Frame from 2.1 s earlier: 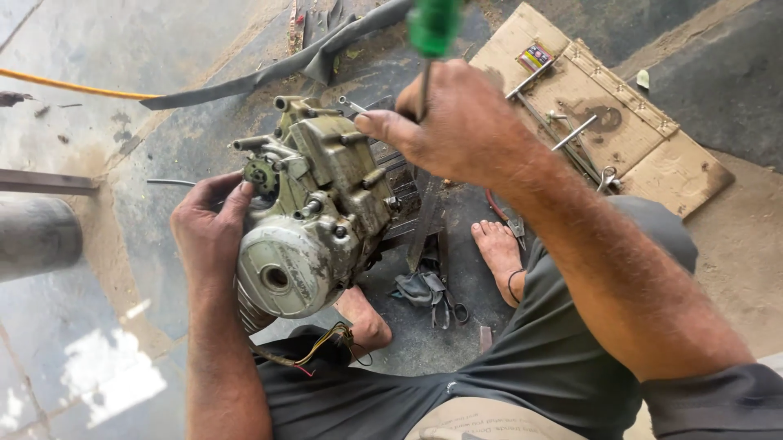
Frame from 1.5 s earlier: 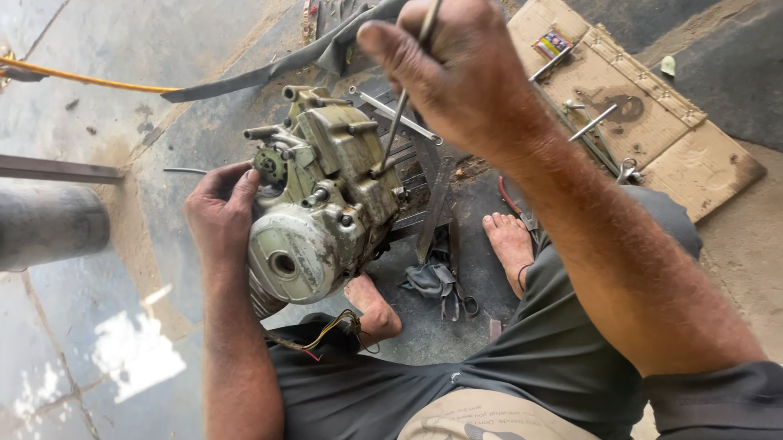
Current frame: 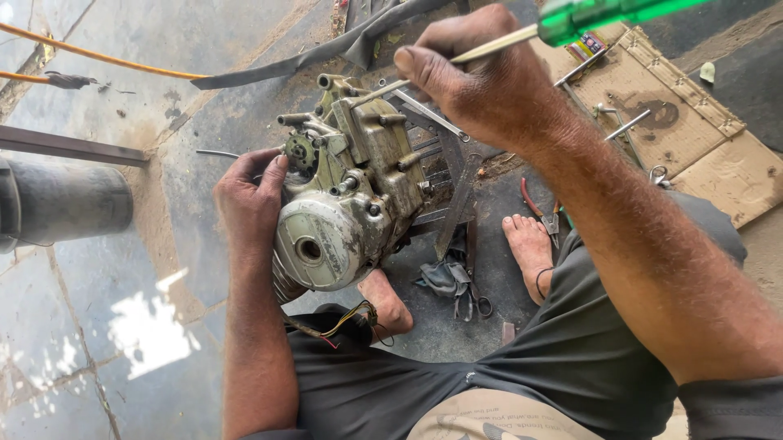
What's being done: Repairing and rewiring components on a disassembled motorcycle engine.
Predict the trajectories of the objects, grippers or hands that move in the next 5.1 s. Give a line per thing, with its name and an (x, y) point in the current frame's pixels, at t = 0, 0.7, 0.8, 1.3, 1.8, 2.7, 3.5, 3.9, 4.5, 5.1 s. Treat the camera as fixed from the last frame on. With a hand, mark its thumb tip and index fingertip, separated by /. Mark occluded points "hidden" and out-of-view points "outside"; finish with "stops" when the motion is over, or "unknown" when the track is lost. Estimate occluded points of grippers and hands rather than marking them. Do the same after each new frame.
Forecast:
long green-handled screwdriver: (508, 42) (518, 225) (530, 218) (522, 206) (524, 216) (526, 270) (529, 287) (548, 247) (601, 204) (524, 111)
motorcycle engine: (343, 193) (345, 192) (346, 188) (348, 185) (350, 184) stops
left hand: (280, 158)/(275, 149) (285, 156)/(279, 147) (285, 153)/(280, 145) (285, 151)/(282, 144) (287, 151)/(282, 143) (288, 151)/(284, 145) (288, 151)/(285, 145) (286, 150)/(283, 144) (281, 149)/(277, 145) (274, 185)/(262, 177)
right hand: (400, 53)/(415, 77) (392, 137)/(375, 123) (395, 136)/(380, 121) (392, 121)/(379, 106) (401, 128)/(384, 123) (412, 172)/(396, 156) (412, 188)/(396, 164) (417, 165)/(402, 145) (439, 139)/(433, 141) (498, 109)/(511, 131)

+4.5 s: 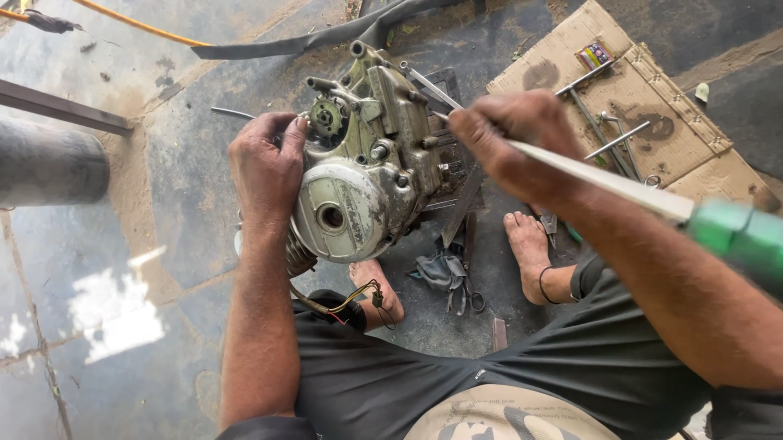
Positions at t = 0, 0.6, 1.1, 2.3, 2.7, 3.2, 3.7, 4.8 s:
long green-handled screwdriver: (624, 187) (552, 94) (579, 123) (505, 219) (505, 219) (505, 219) (505, 219) hidden
wiring harness with connector: (336, 309) (336, 309) (336, 309) (313, 293) (244, 214) (219, 241) (252, 268) (215, 186)
left hand: (299, 120)/(294, 116) (290, 154)/(278, 145) (307, 180)/(290, 169) (307, 270)/(298, 257) (249, 203)/(242, 207) (262, 166)/(253, 156) (296, 147)/(300, 141) (302, 200)/(305, 195)
right hand: (467, 116)/(456, 121) (521, 95)/(530, 119) (588, 152)/(605, 143) (556, 76)/(568, 50) (511, 114)/(519, 82) (488, 149)/(487, 118) (410, 190)/(402, 164) (240, 217)/(230, 209)

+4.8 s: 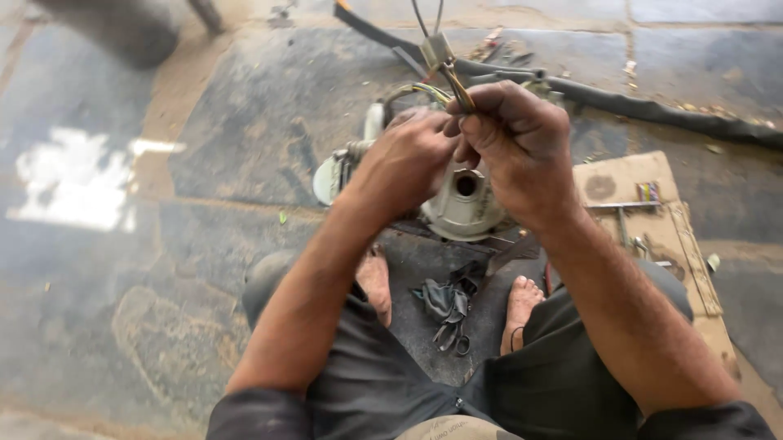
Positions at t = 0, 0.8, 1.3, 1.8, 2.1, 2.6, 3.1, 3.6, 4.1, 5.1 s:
wiring harness with connector: (450, 86) (432, 91) (437, 108) (436, 113) (438, 122) (438, 127) (431, 143) (440, 153) (456, 158) (462, 158)
left hand: (440, 150)/(445, 147) (481, 131)/(471, 105) (473, 173)/(485, 138) (468, 171)/(480, 142) (491, 180)/(489, 149) (502, 193)/(493, 155) (518, 200)/(505, 148) (508, 203)/(517, 188) (512, 207)/(517, 195) (524, 238)/(526, 215)
right hand: (460, 121)/(454, 110) (515, 130)/(545, 83) (513, 163)/(520, 142) (566, 151)/(558, 154) (577, 146)/(566, 150) (555, 150)/(546, 152) (549, 150)/(537, 150) (571, 138)/(559, 143) (603, 115)/(589, 123) (499, 162)/(486, 169)

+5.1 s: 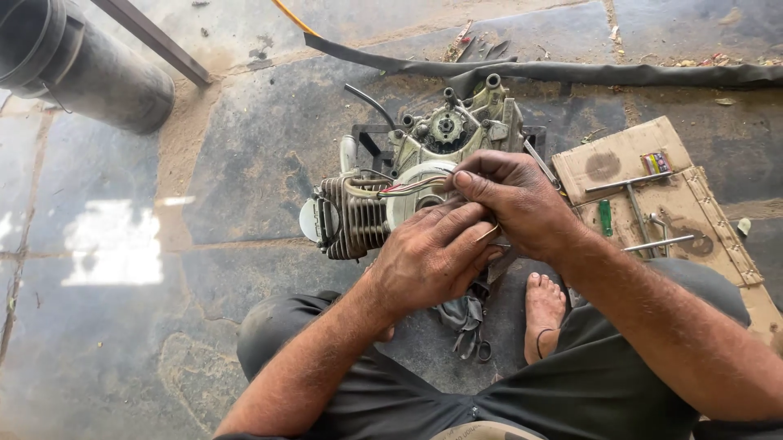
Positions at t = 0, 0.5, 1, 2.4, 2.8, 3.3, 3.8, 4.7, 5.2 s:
wiring harness with connector: (414, 186) (426, 172) (435, 192) (423, 202) (423, 202) (423, 221) (422, 202) (425, 195) (403, 179)
left hand: (495, 252)/(493, 228) (393, 184)/(371, 150) (402, 182)/(397, 171) (419, 184)/(415, 145) (417, 191)/(413, 141) (420, 192)/(398, 129) (407, 176)/(376, 128) (415, 193)/(419, 191) (403, 169)/(391, 174)
right hand: (461, 178)/(451, 186) (469, 176)/(460, 178) (463, 178)/(463, 174) (437, 200)/(430, 199) (437, 207)/(429, 196) (444, 197)/(441, 180) (445, 222)/(437, 201) (420, 219)/(409, 176) (407, 174)/(402, 168)

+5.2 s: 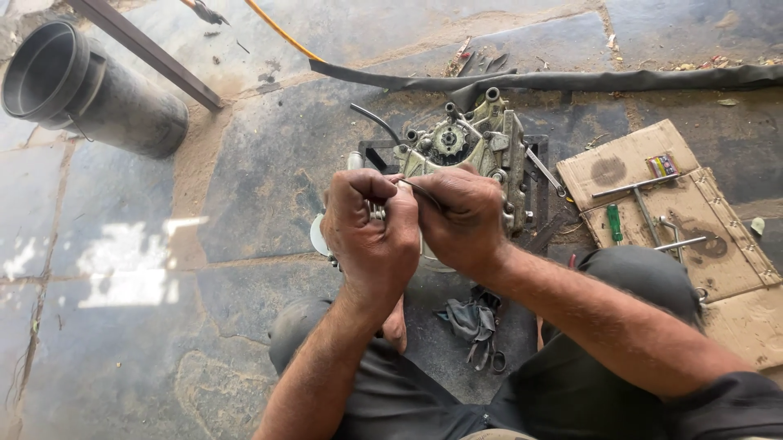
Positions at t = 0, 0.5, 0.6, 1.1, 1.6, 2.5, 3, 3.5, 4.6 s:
wiring harness with connector: (401, 196) (411, 201) (414, 204) (414, 207) (408, 222) (421, 206) (412, 206) (409, 212) (415, 228)
left hand: (401, 186)/(389, 190) (399, 211)/(420, 192) (401, 216)/(422, 198) (410, 221)/(410, 210) (396, 215)/(398, 221) (420, 214)/(415, 197) (409, 210)/(403, 208) (395, 194)/(398, 180) (402, 216)/(397, 219)
right hand: (405, 190)/(400, 185) (413, 218)/(417, 216) (414, 224)/(417, 220) (407, 228)/(424, 224) (414, 229)/(410, 209) (415, 221)/(423, 211) (417, 218)/(418, 205) (424, 208)/(422, 196) (425, 231)/(419, 217)

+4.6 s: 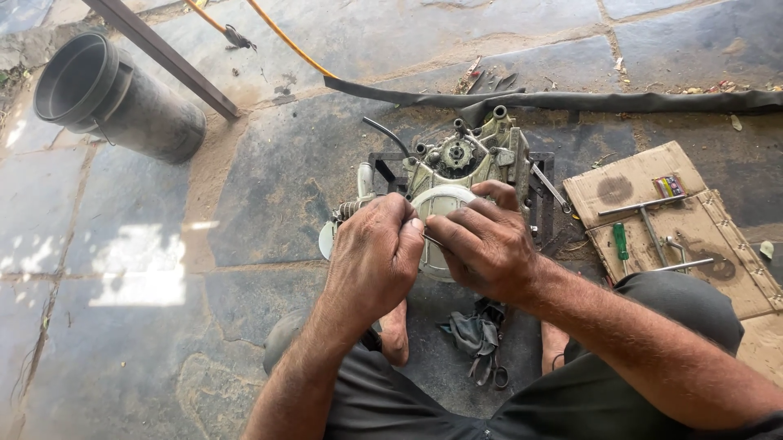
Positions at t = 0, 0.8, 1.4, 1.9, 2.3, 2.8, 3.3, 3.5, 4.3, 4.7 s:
wiring harness with connector: (426, 235) (435, 218) (435, 239) (431, 226) (451, 219) (459, 218) (463, 215) (463, 215) (455, 231) (421, 246)
left hand: (413, 222)/(408, 225) (430, 218)/(435, 200) (431, 226)/(418, 232) (409, 212)/(404, 242) (448, 230)/(445, 194) (445, 220)/(444, 208) (440, 207)/(434, 207) (444, 206)/(439, 205) (463, 267)/(449, 184) (478, 282)/(443, 284)
right hand: (435, 238)/(430, 224) (440, 222)/(441, 208) (449, 230)/(442, 222) (441, 223)/(447, 216) (460, 214)/(457, 205) (465, 216)/(465, 215) (551, 165)/(546, 162) (581, 150)/(558, 155) (579, 155)/(572, 153) (552, 229)/(540, 199)

